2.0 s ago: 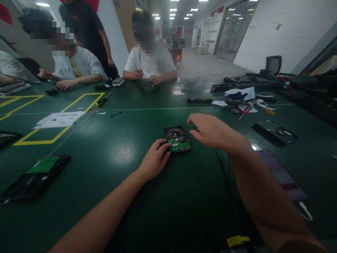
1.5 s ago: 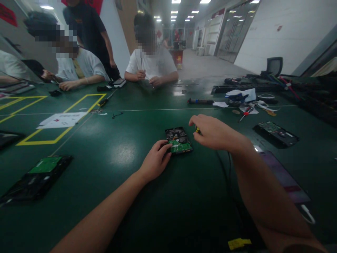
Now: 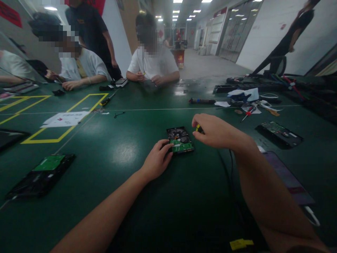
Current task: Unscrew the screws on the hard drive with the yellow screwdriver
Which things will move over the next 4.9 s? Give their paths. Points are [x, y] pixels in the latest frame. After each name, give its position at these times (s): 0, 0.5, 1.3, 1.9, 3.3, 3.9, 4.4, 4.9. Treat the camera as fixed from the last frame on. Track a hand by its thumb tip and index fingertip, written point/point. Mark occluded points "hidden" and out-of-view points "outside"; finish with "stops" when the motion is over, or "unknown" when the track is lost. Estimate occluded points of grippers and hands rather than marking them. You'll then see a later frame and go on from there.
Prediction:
yellow and black screwdriver: [199, 129] [197, 128] [198, 123] [197, 126] [195, 130] [192, 129] [195, 120] [199, 128]
left hand: [172, 153]/[175, 144] [171, 153]/[175, 144] [172, 153]/[175, 144] [172, 153]/[175, 144] [172, 154]/[175, 144] [172, 153]/[176, 144] [176, 159]/[174, 144] [175, 156]/[174, 144]
right hand: [195, 132]/[194, 128] [197, 131]/[192, 127] [192, 130]/[192, 127] [195, 117]/[190, 125] [193, 123]/[194, 125] [188, 119]/[188, 129] [192, 126]/[192, 113] [196, 135]/[200, 117]

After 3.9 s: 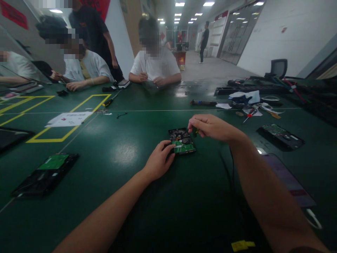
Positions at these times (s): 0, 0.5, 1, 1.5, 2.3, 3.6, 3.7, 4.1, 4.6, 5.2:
yellow and black screwdriver: [195, 130] [197, 122] [201, 129] [203, 129] [207, 131] stops
left hand: [174, 154]/[178, 145] [178, 160]/[176, 145] [177, 157]/[176, 145] stops
right hand: [190, 121]/[191, 131] [194, 127]/[195, 115] [199, 136]/[203, 119] [199, 138]/[207, 120] [201, 139]/[212, 123] [197, 144]/[209, 125] [198, 144]/[209, 125] [201, 141]/[213, 124] stops

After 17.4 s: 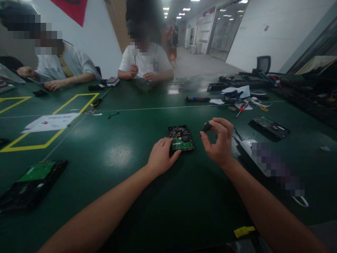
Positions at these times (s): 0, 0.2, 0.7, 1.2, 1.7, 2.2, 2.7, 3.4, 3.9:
right hand: [204, 134]/[210, 121] [204, 134]/[210, 120] [204, 135]/[208, 121] [204, 135]/[207, 121] [203, 135]/[206, 121] [202, 135]/[205, 121] [204, 135]/[205, 122] [203, 135]/[203, 124] [203, 135]/[203, 125]

